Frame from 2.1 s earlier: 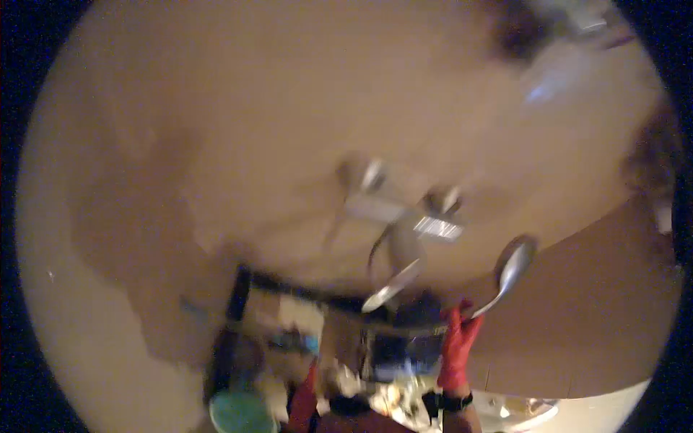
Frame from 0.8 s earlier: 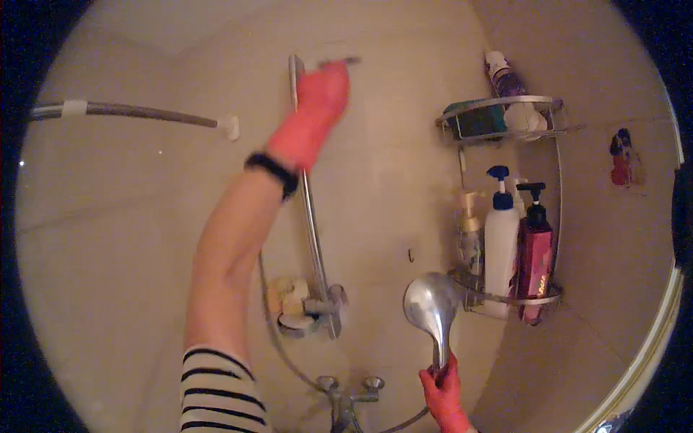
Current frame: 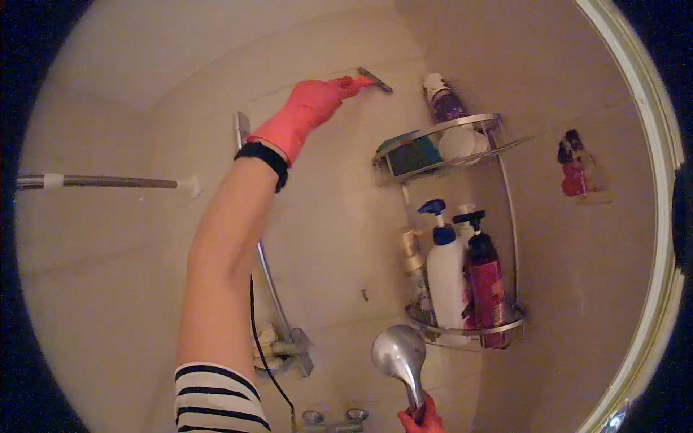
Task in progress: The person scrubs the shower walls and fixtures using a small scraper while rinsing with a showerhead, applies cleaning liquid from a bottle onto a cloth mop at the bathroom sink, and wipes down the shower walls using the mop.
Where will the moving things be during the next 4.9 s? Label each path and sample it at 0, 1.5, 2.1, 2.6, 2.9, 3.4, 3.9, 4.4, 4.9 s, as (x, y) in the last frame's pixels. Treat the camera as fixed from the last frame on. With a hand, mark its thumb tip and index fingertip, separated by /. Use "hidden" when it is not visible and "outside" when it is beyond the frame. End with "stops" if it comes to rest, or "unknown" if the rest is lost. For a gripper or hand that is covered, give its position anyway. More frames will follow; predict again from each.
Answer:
chrome handheld showerhead: (407, 370) (381, 383) (381, 363) (341, 140) (333, 51) (402, 33) (406, 30) (329, 66) (337, 166)
small red-handled scraper: (363, 81) (411, 100) (379, 70) (259, 143) (258, 129) (355, 86) (392, 74) (260, 135) (285, 217)
left hand: (354, 90)/(360, 84) (387, 100)/(408, 97) (361, 78)/(375, 69) (237, 164)/(257, 139) (250, 145)/(261, 129) (341, 90)/(355, 83) (378, 74)/(377, 71) (237, 155)/(264, 130) (271, 241)/(290, 215)
right hand: (403, 414)/(419, 390) (386, 422)/(400, 399) (378, 409)/(393, 386) (334, 204)/(363, 192) (323, 91)/(348, 89) (383, 74)/(415, 65) (393, 69)/(415, 65) (319, 95)/(339, 89) (316, 182)/(338, 172)

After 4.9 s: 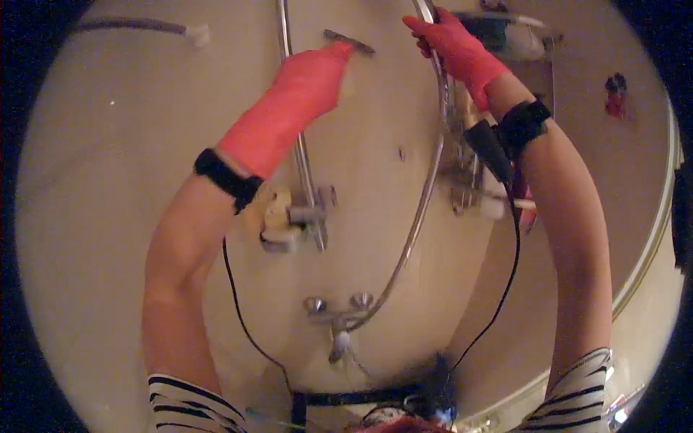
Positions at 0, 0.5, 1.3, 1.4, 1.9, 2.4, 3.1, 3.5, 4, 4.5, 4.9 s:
chrome handheld showerhead: (426, 9) (390, 143) (456, 312) (420, 304) (309, 310) (260, 300) (194, 200) (131, 73) (253, 34) (227, 34) (229, 39)
small red-handled scraper: (342, 50) (217, 238) (281, 348) (277, 348) (188, 234) (133, 258) (65, 251) (84, 187) (130, 156) (142, 102) (152, 62)
left hand: (321, 73)/(347, 50) (224, 288)/(219, 259) (289, 365)/(284, 347) (284, 363)/(278, 347) (191, 256)/(187, 232) (138, 282)/(132, 275) (70, 261)/(67, 254) (80, 194)/(81, 191) (121, 176)/(123, 161) (138, 114)/(140, 99) (153, 69)/(162, 60)
right hand: (405, 15)/(417, 17) (379, 204)/(396, 185) (431, 343)/(440, 333) (407, 341)/(413, 328) (319, 344)/(324, 327) (273, 336)/(277, 310) (195, 250)/(209, 216) (119, 129)/(145, 93) (216, 105)/(253, 72) (203, 104)/(236, 75) (202, 108)/(241, 76)

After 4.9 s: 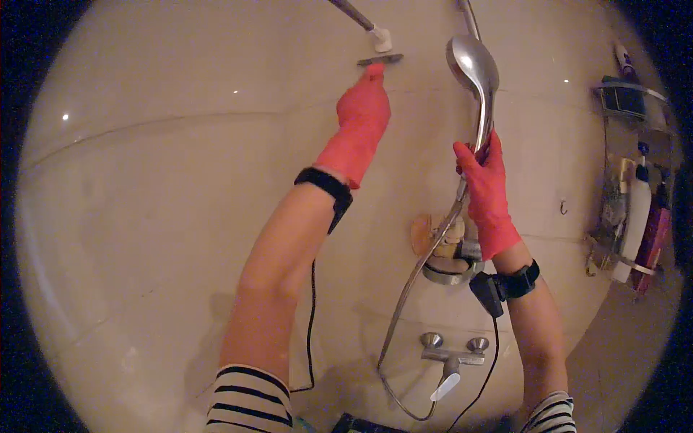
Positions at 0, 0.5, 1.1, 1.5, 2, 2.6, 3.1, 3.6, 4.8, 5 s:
chrome handheld showerhead: (482, 89) (474, 12) (477, 24) (477, 22) (471, 20) outside (385, 119) (271, 179) (429, 284) (434, 283)
small red-handled scraper: (376, 69) (403, 83) (415, 65) (342, 37) (381, 0) (325, 187) (297, 346) (208, 347) (326, 129) (342, 138)
left hand: (382, 78)/(383, 72) (405, 98)/(402, 87) (416, 80)/(410, 72) (327, 55)/(341, 38) (354, 7)/outside (314, 210)/(317, 197) (294, 366)/(294, 349) (214, 392)/(203, 371) (330, 139)/(327, 133) (344, 145)/(338, 137)
right hand: (457, 141)/(480, 123) (454, 57)/(482, 38) (466, 60)/(488, 42) (467, 61)/(485, 45) (464, 63)/(481, 47) (440, 12)/(465, 3) (371, 172)/(396, 147) (274, 246)/(282, 206) (411, 313)/(422, 302) (417, 315)/(428, 305)

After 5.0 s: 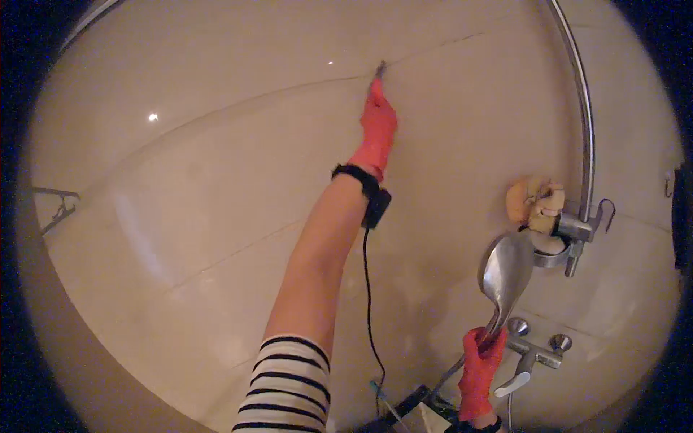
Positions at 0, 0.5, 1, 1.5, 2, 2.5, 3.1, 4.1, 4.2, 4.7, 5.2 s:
chrome handheld showerhead: (505, 290) (529, 308) (485, 171) (401, 113) (420, 344) (451, 403) outside outside outside outside outside
small red-handled scraper: (378, 79) (371, 71) (381, 167) (352, 355) (293, 409) (261, 407) (414, 397) (418, 381) (392, 404) (375, 422) outside
left hand: (380, 86)/(374, 79) (379, 84)/(376, 71) (377, 179)/(380, 164) (334, 369)/(336, 359) (288, 427)/(288, 411) (269, 427)/(261, 417) (415, 422)/(412, 417) (449, 423)/(448, 407) outside/(417, 431) outside outside
right hand: (468, 335)/(489, 321) (483, 351)/(508, 334) (450, 241)/(481, 210) (358, 117)/(388, 92) (394, 377)/(403, 371) (412, 418)/(419, 414) outside outside outside outside outside

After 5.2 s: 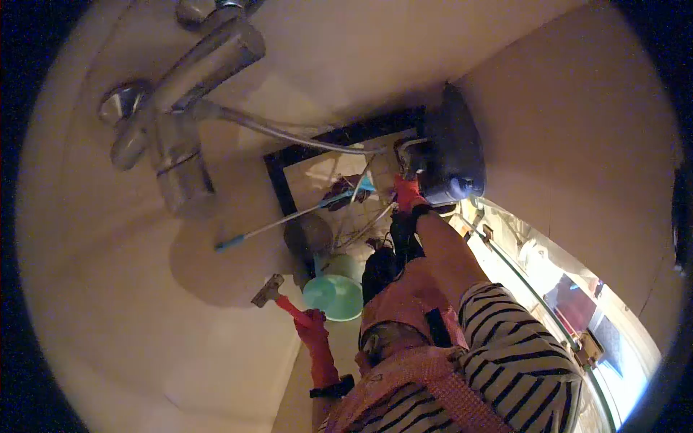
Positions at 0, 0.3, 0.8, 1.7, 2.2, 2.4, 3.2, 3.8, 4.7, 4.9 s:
chrome handheld showerhead: (407, 170) (410, 164) (414, 174) (378, 185) (378, 185) (378, 185) (378, 185) hidden hidden hidden
small red-handled scraper: (281, 301) (294, 300) (307, 290) (351, 255) (338, 238) (336, 236) (369, 218) stops
blue-handled mop with maroon cloth: (299, 214) (299, 214) (299, 214) (299, 214) (299, 214) (299, 214) (317, 238) (279, 312) (351, 322) (369, 341)
left hand: (317, 308)/(311, 309) (325, 304)/(318, 304) (335, 291)/(328, 290) (343, 260)/(346, 262) (331, 234)/(326, 239) (330, 237)/(325, 235) (314, 220)/(312, 220) (259, 332)/(262, 329) (338, 392)/(333, 382) (371, 398)/(364, 390)
right hand: (392, 171)/(401, 167) (406, 171)/(413, 160) (418, 183)/(430, 171) (395, 234)/(397, 225) (394, 236)/(390, 229) (393, 237)/(388, 227) (383, 233)/(381, 227) (305, 245)/(301, 222) (354, 233)/(334, 231) (354, 240)/(344, 242)

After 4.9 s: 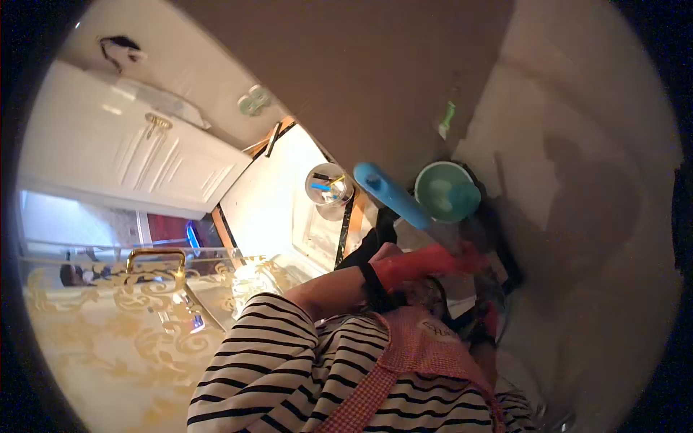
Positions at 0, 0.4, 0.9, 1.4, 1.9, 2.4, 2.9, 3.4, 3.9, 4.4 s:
blue-handled mop with maroon cloth: (450, 240) (369, 215) (317, 183) (311, 171) (314, 170) (315, 175) (330, 191) (345, 173) (303, 177) (295, 184)
left hand: (472, 262)/(477, 260) (323, 182)/(332, 189) (241, 145)/(228, 151) (240, 118)/(225, 114) (257, 117)/(260, 108) (268, 141)/(276, 138) (298, 192)/(302, 190) (303, 178)/(306, 178) (276, 165)/(277, 172) (264, 169)/(271, 175)
right hand: (477, 307)/(482, 298) (471, 278)/(478, 273) (409, 239)/(416, 234) (399, 230)/(409, 232) (378, 229)/(393, 241) (323, 197)/(327, 208) (295, 196)/(303, 195) (234, 244)/(239, 249) (258, 233)/(269, 238) (288, 201)/(298, 217)

